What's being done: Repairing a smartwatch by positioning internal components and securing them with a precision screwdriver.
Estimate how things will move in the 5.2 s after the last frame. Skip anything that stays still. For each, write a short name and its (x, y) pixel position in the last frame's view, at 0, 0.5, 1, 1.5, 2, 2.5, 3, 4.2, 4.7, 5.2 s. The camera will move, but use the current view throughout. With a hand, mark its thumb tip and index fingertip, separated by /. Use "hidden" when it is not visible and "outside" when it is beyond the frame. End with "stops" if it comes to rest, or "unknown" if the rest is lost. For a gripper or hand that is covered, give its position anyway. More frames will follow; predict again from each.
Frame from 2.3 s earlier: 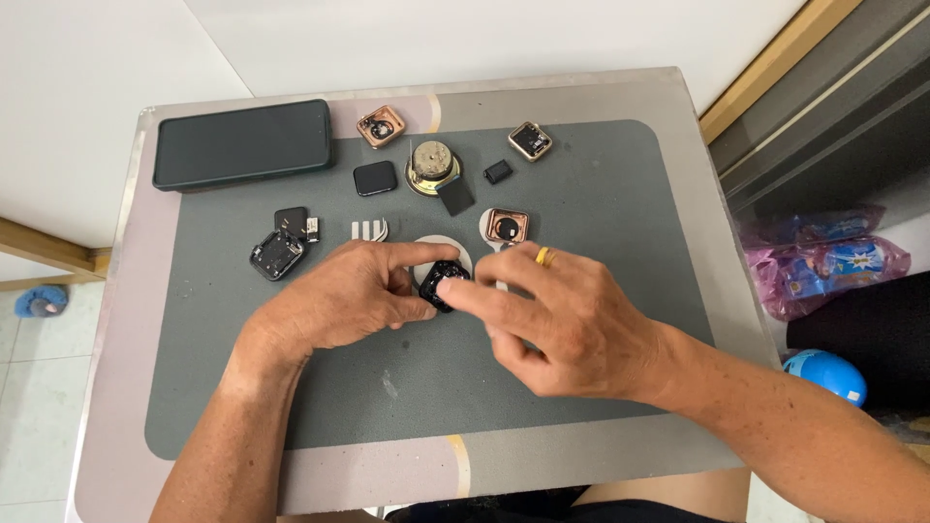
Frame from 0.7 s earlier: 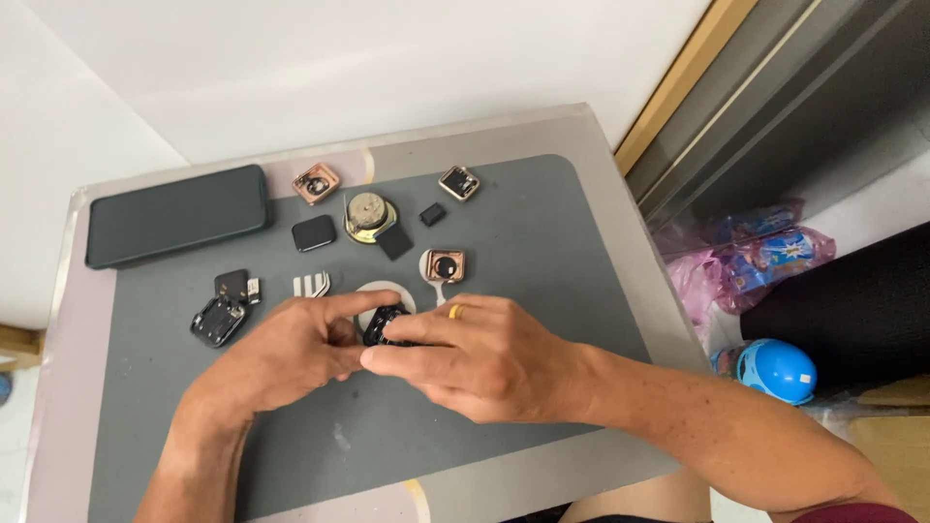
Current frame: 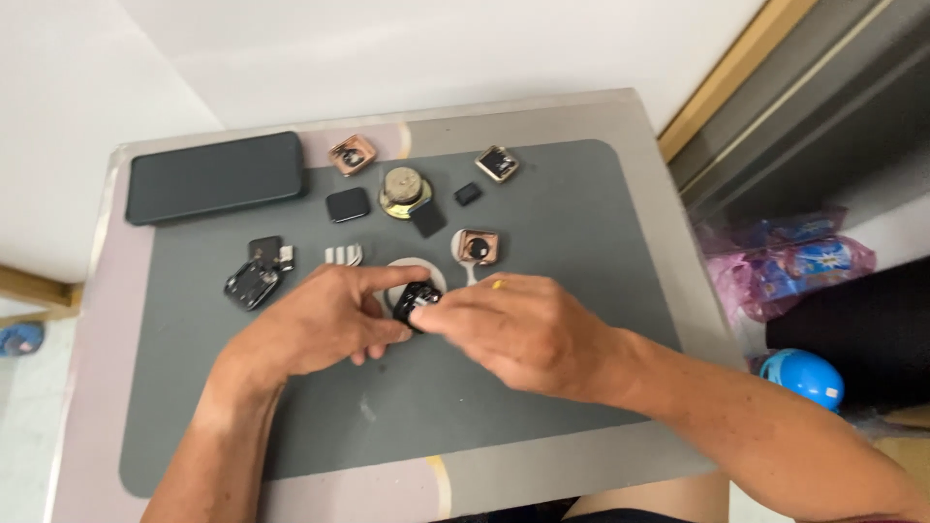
right hand: (449, 326)/(423, 316) (456, 324)/(418, 310) (452, 328)/(422, 320) (454, 327)/(424, 326) (454, 317)/(424, 310) (458, 322)/(422, 324) (457, 319)/(424, 318) (461, 323)/(417, 323) (444, 332)/(429, 315) (461, 322)/(404, 314)

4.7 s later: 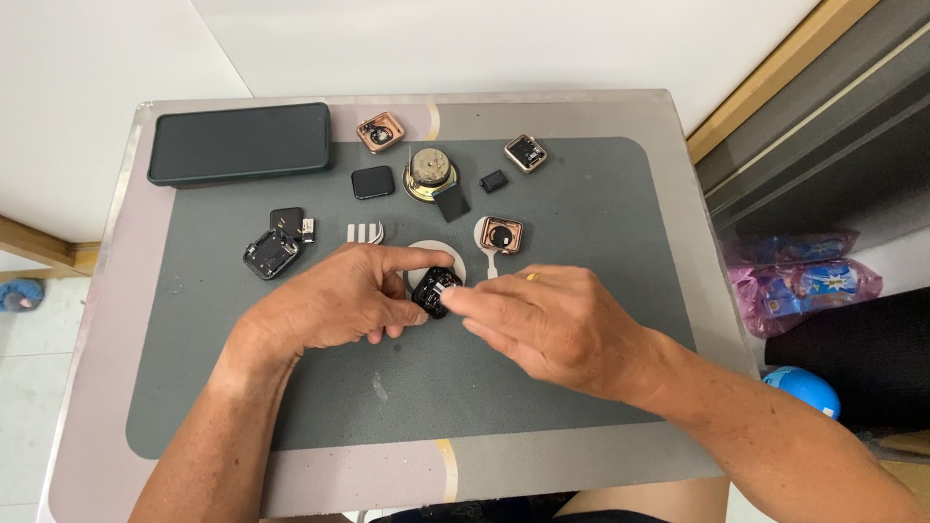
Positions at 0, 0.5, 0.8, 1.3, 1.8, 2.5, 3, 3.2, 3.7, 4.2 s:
right hand: (467, 314)/(456, 295) (485, 306)/(433, 291) (472, 305)/(436, 287) (468, 300)/(442, 292) (479, 298)/(440, 297) (467, 302)/(438, 302) (465, 303)/(441, 299) (473, 297)/(440, 296) (478, 296)/(437, 293) (470, 305)/(443, 295)

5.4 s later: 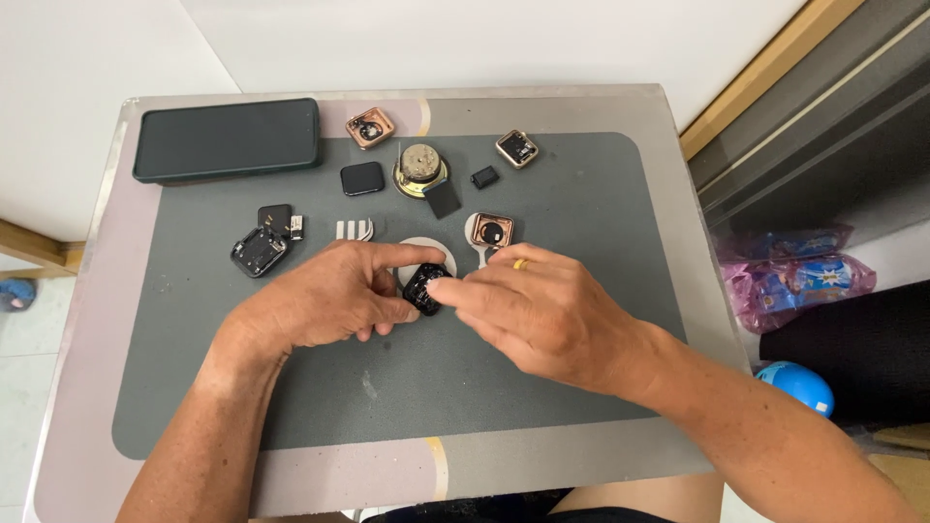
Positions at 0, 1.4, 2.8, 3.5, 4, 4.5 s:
right hand: (463, 297)/(436, 288) (466, 302)/(437, 294) (478, 298)/(434, 289) (474, 295)/(445, 265) (467, 307)/(429, 293) (470, 303)/(439, 286)

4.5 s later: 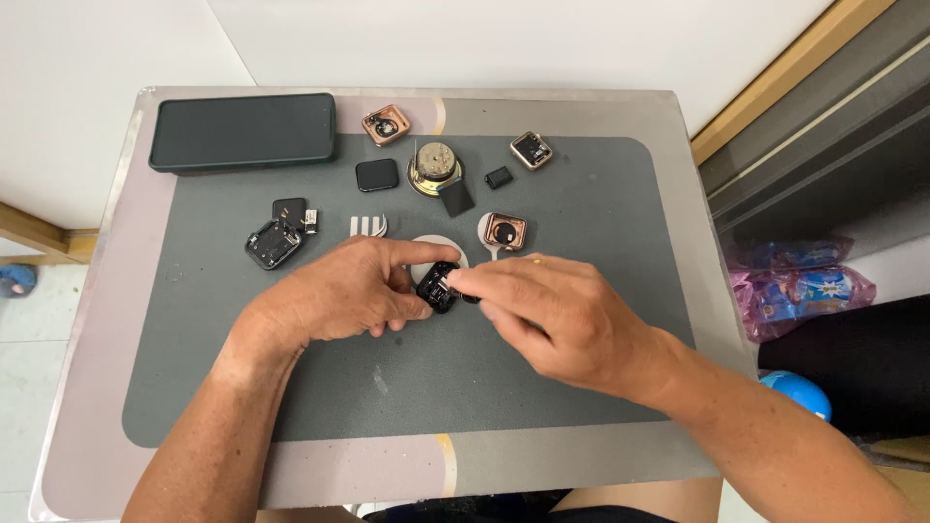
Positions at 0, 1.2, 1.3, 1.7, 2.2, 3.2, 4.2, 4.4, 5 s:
right hand: (485, 300)/(458, 282) (470, 314)/(452, 289) (479, 298)/(458, 281) (485, 299)/(456, 281) (467, 296)/(438, 275) (472, 304)/(442, 262) (466, 309)/(444, 278) (469, 296)/(447, 288) (489, 289)/(444, 277)

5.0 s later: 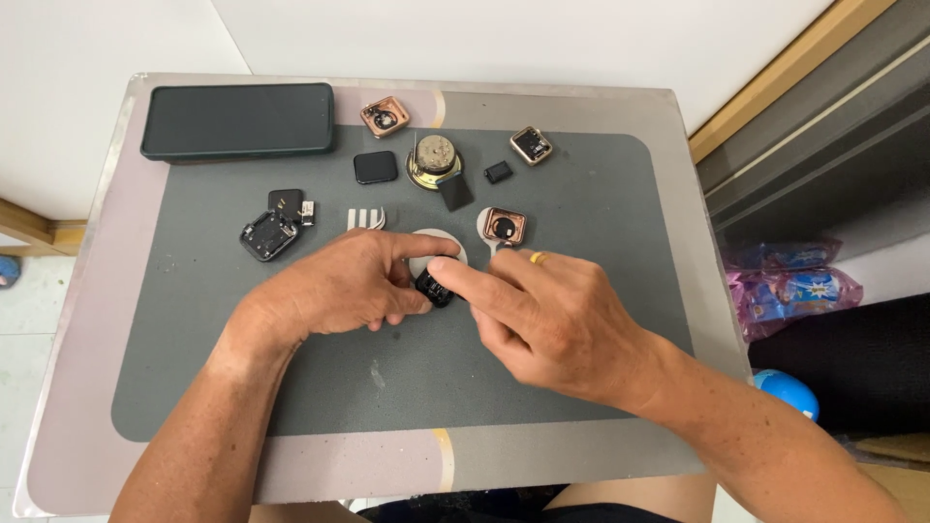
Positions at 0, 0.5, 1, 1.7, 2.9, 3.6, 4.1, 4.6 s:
right hand: (491, 283)/(447, 270) (477, 284)/(455, 276) (478, 301)/(441, 289) (474, 297)/(446, 287) (478, 292)/(456, 276) (481, 296)/(485, 312) (473, 299)/(501, 320) (486, 294)/(464, 301)

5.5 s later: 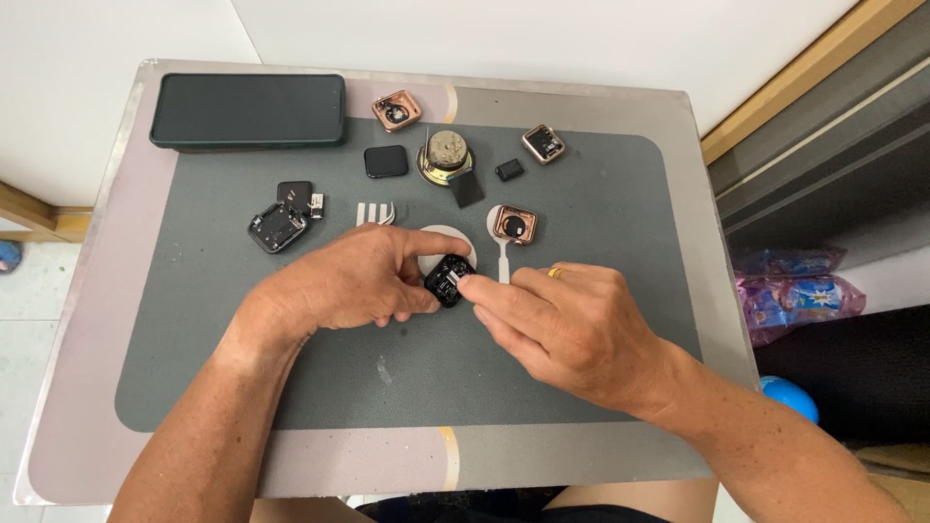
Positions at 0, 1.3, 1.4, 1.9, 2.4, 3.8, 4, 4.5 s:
black precision screwdriver: hidden (475, 296) (475, 299) (475, 297) (479, 296) (480, 295) (494, 299) (486, 296)
right hand: (487, 291)/(468, 285) (486, 287)/(469, 277) (502, 286)/(465, 277) (490, 290)/(469, 279) (483, 290)/(472, 276) (495, 283)/(472, 265) stops

